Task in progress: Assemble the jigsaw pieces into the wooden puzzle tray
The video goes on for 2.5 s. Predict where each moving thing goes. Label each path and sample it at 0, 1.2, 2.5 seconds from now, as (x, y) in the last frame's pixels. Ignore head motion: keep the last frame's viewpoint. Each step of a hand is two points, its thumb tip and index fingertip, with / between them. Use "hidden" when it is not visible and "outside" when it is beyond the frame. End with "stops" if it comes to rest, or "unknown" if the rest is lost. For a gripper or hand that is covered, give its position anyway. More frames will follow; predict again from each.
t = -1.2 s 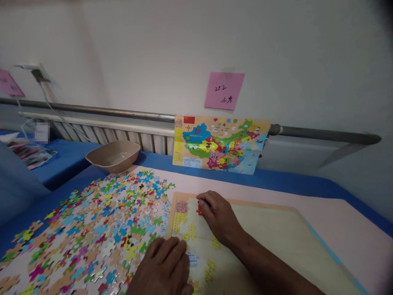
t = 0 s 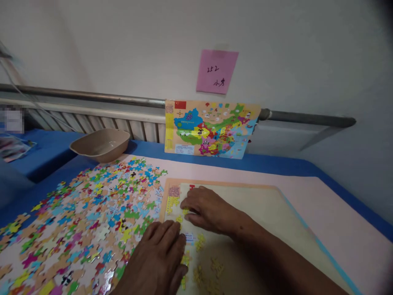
left hand: (183, 257)/(188, 238) (161, 230)/(165, 234) (148, 234)/(145, 249)
right hand: (187, 216)/(186, 213) (193, 187)/(196, 195) (207, 186)/(205, 193)

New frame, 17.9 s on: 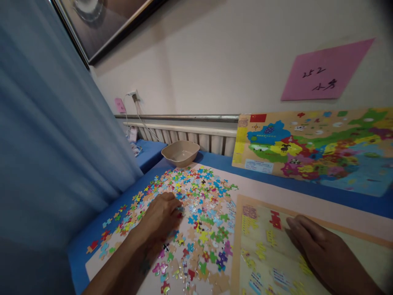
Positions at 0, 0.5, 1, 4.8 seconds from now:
left hand: (176, 208)/(176, 216) (185, 211)/(187, 218) (177, 207)/(180, 213) (134, 250)/(132, 258)

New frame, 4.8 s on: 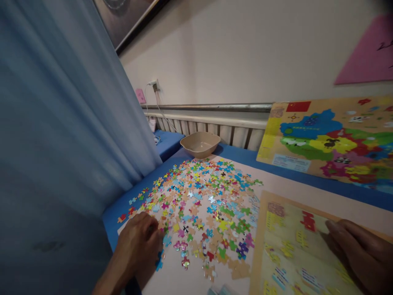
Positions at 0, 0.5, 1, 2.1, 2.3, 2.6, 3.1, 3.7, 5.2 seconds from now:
left hand: (158, 227)/(156, 233) (152, 249)/(153, 250) (185, 211)/(186, 219) (200, 217)/(204, 224) (198, 214)/(203, 220) (194, 221)/(196, 227) (200, 234)/(202, 243) (211, 280)/(217, 248) unknown

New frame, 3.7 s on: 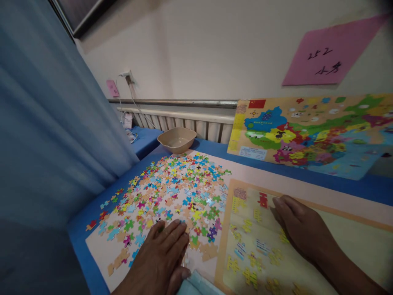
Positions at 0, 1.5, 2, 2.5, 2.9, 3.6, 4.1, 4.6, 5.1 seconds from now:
right hand: (273, 198)/(282, 215) (278, 196)/(289, 216) (280, 196)/(290, 216) (279, 196)/(284, 214) (301, 216)/(300, 236) (296, 213)/(300, 233) stops

